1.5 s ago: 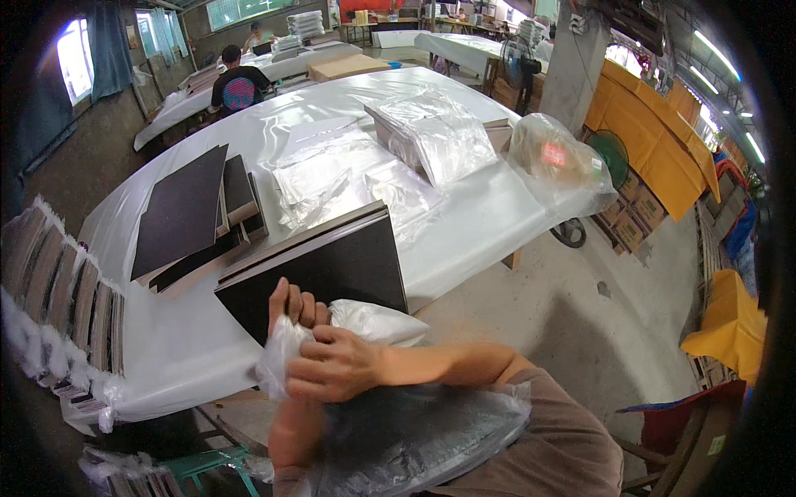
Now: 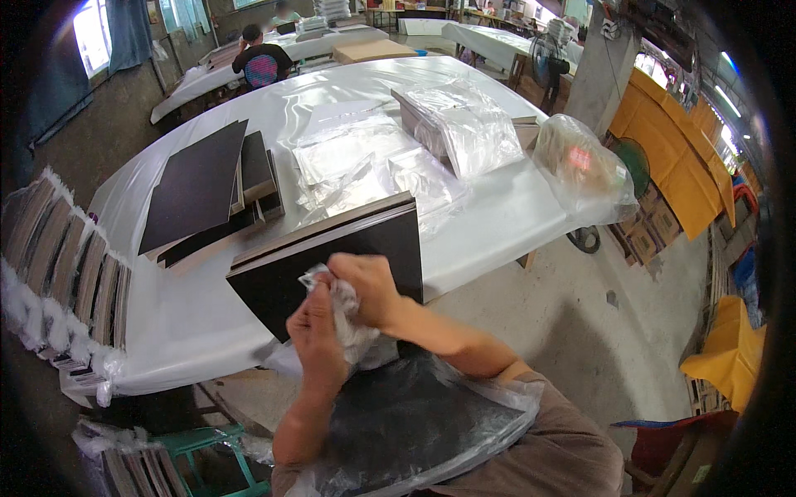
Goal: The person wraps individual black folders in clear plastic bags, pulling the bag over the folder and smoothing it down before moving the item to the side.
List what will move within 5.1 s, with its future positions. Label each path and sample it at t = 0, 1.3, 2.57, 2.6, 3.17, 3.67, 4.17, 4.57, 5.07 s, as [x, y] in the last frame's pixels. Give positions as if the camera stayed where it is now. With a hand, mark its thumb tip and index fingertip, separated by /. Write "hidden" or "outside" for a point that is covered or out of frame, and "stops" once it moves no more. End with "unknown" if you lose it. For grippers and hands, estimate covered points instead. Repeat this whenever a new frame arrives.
bunch of clear plastic bags: [346, 323] [357, 312] [224, 387] [219, 387] [298, 338] [289, 349] [203, 323] [193, 373] [230, 410]
clear plastic bag: hidden hidden [397, 306] [394, 311] [355, 343] [382, 324] [326, 408] [325, 408] [305, 387]
left hand: [309, 294]/[338, 297] [353, 296]/[359, 297] [153, 391]/[142, 385] [147, 396]/[137, 390] [388, 293]/[373, 261] [375, 313]/[366, 281] [216, 339]/[188, 323] [229, 341]/[169, 336] [244, 356]/[196, 336]
right hand: [324, 302]/[329, 280] [373, 263]/[370, 249] [485, 222]/[490, 214] [482, 225]/[488, 217] [386, 266]/[388, 262] [429, 233]/[392, 252] [492, 409]/[443, 411] [490, 428]/[435, 428] [453, 389]/[394, 346]

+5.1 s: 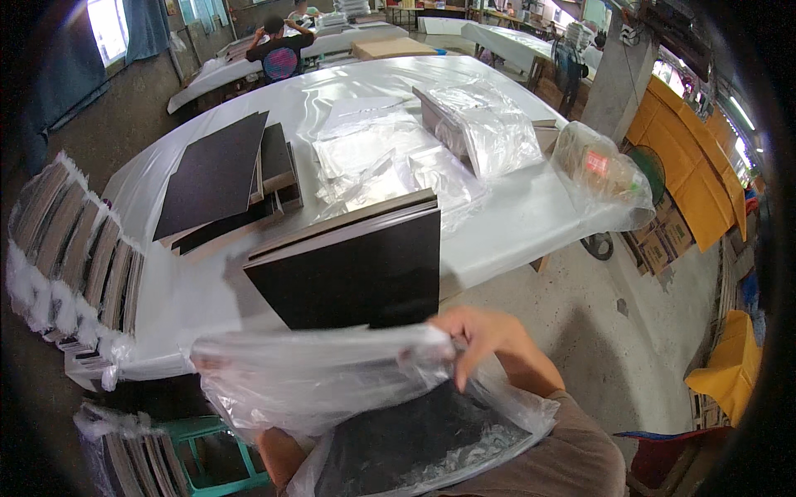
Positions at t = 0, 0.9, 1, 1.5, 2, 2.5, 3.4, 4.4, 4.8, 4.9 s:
bunch of clear plastic bags: [243, 398] [279, 375] [280, 389] [310, 370] [310, 366] [223, 357] [387, 307] [385, 333] [389, 324] [386, 324]
black and white folder board: [354, 276] [346, 323] [341, 332] [401, 405] [412, 423] stops
clear plastic bag: [330, 370] [281, 345] [289, 351] [403, 407] [416, 427] stops
left hand: [261, 344]/[213, 322] [262, 343]/[253, 330] [255, 349]/[257, 337] [327, 381]/[324, 370] [313, 372]/[312, 365] [262, 282]/[291, 255] [381, 282]/[376, 279] [389, 309]/[390, 294] [400, 312]/[384, 288] [406, 316]/[392, 290]
right hand: [467, 384]/[411, 340] [469, 281]/[469, 263] [475, 304]/[469, 293] [462, 330]/[455, 324] [441, 341]/[440, 330] [354, 342]/[353, 309] [472, 224]/[472, 203] [420, 320]/[432, 221] [433, 308]/[454, 214] [422, 300]/[434, 224]

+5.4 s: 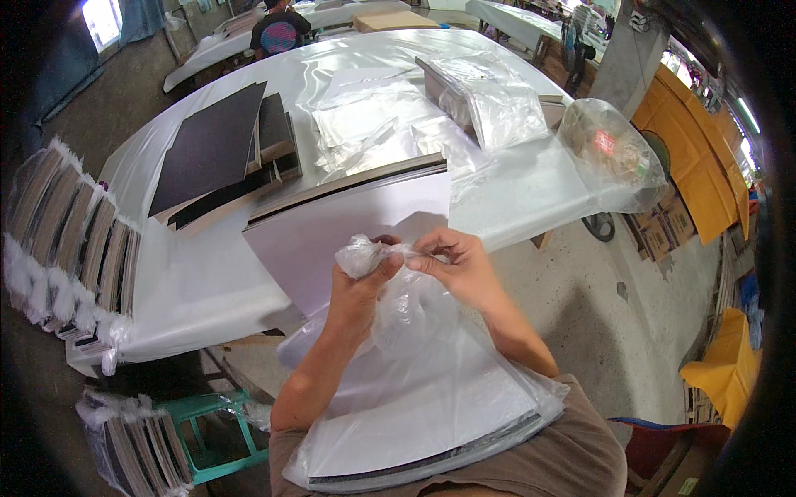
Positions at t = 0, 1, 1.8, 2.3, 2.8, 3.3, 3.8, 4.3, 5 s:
bunch of clear plastic bags: [396, 298] [314, 316] [315, 342] [269, 316] [265, 366] [299, 358] [299, 370] [333, 273] [379, 262]
black and white folder board: [348, 230] [348, 230] [348, 230] [348, 230] [374, 292] [405, 349] [415, 394] stops
clear plastic bag: [413, 292] [410, 322] [490, 271] [368, 247] [378, 284] [408, 352] [418, 398] stops
left hand: [401, 255]/[395, 249] [276, 269]/[292, 274] [311, 319]/[325, 301] [248, 290]/[234, 245] [265, 346]/[259, 321] [311, 358]/[315, 344] [295, 338]/[293, 332] [387, 303]/[301, 213] [402, 252]/[388, 228]
right hand: [414, 257]/[416, 244] [482, 370]/[457, 360] [490, 314]/[437, 284] [461, 254]/[442, 207] [472, 251]/[471, 228] [477, 315]/[462, 297] [460, 305]/[460, 299] [368, 294]/[368, 241] [402, 215]/[402, 199]

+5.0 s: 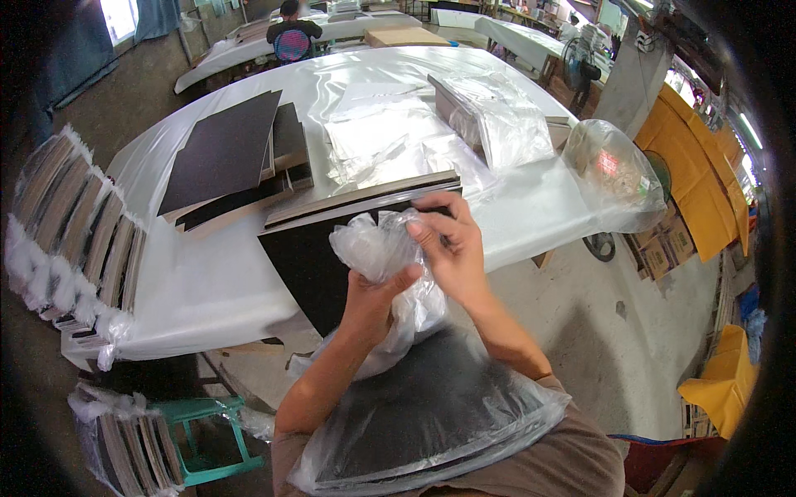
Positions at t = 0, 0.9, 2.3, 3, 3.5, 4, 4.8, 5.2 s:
bunch of clear plastic bags: [388, 273] [346, 308] [283, 320] [252, 364] [240, 358] [297, 329] [309, 352] [290, 383]
black and white folder board: [336, 263] [336, 263] [336, 263] [336, 263] [336, 263] [365, 257] [409, 372] [408, 402]
clear plastic bag: hidden [455, 262] [381, 335] [413, 347] [346, 324] [364, 258] [413, 374] [412, 406]
left hand: [411, 265]/[397, 241] [248, 292]/[253, 275] [248, 301]/[266, 285] [238, 328]/[230, 306] [240, 325]/[231, 304] [251, 270]/[235, 251] [323, 350]/[324, 344] [243, 364]/[231, 353]
right hand: [412, 229]/[413, 214] [479, 234]/[480, 228] [510, 383]/[475, 381] [467, 386]/[402, 345] [450, 345]/[420, 290] [452, 255]/[449, 201] [453, 324]/[448, 316] [469, 306]/[466, 296]

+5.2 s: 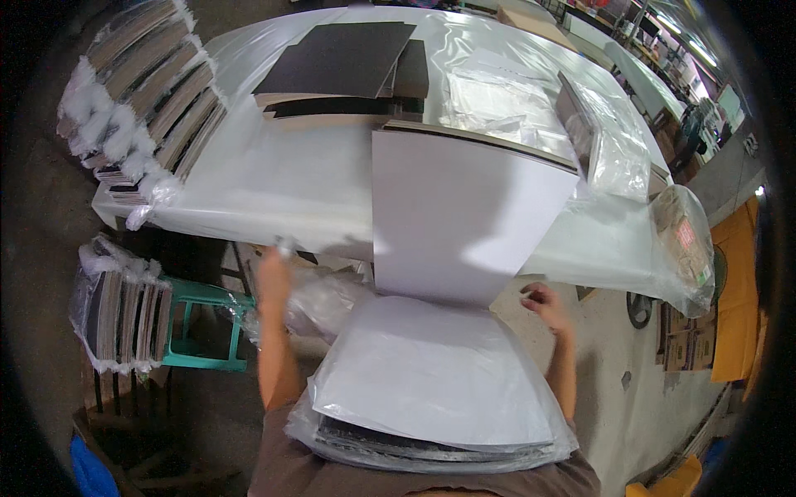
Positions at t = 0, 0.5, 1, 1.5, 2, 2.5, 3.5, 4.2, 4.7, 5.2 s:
bunch of clear plastic bags: [317, 302] [354, 165] [443, 214] [430, 209] [472, 248] [340, 213] [381, 256] [351, 265] [301, 306] [364, 207]
black and white folder board: [460, 217] [460, 217] [460, 217] [460, 217] [460, 217] [460, 217] [468, 211] [441, 322] [444, 371] [444, 371]
clear plastic bag: hidden hidden hidden [533, 200] [554, 233] [534, 278] [517, 183] [450, 324] [446, 376] [446, 376]
left hand: [279, 266]/[272, 250] [410, 135]/[421, 90] [442, 171]/[442, 171] [427, 195]/[413, 152] [479, 238]/[484, 212] [314, 185]/[317, 168] [347, 176]/[355, 138] [358, 285]/[357, 274] [284, 273]/[285, 262] [347, 152]/[364, 112]
right hand: [519, 300]/[520, 290] [425, 240]/[452, 172] [497, 184]/[501, 167] [520, 194]/[523, 187] [552, 187]/[527, 207] [529, 337]/[494, 284] [551, 227]/[575, 175] [528, 311]/[518, 287] [505, 315]/[508, 301] [446, 267]/[454, 201]

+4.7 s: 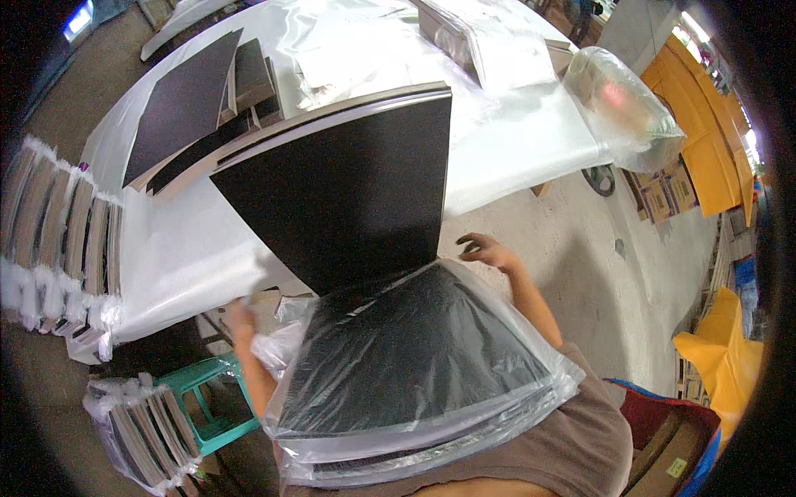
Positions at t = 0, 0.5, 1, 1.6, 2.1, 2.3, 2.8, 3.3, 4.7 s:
bunch of clear plastic bags: [276, 345] [220, 277] [318, 225] [336, 233] [352, 243] [355, 243] [358, 246] [348, 239] [219, 317]
clear plastic bag: hidden hidden hidden hidden hidden hidden hidden [383, 222] [348, 294]
left hand: [245, 326]/[240, 315] [165, 249]/[177, 181] [333, 210]/[328, 195] [361, 225]/[331, 184] [362, 202]/[353, 191] [350, 201]/[350, 193] [344, 202]/[347, 190] [345, 202]/[347, 194] [232, 296]/[210, 279]
right hand: [461, 256]/[459, 240] [327, 288]/[295, 219] [346, 184]/[347, 177] [377, 166]/[395, 140] [382, 187]/[395, 123] [378, 200]/[387, 127] [377, 200]/[383, 160] [396, 160]/[391, 162] [520, 273]/[410, 235]

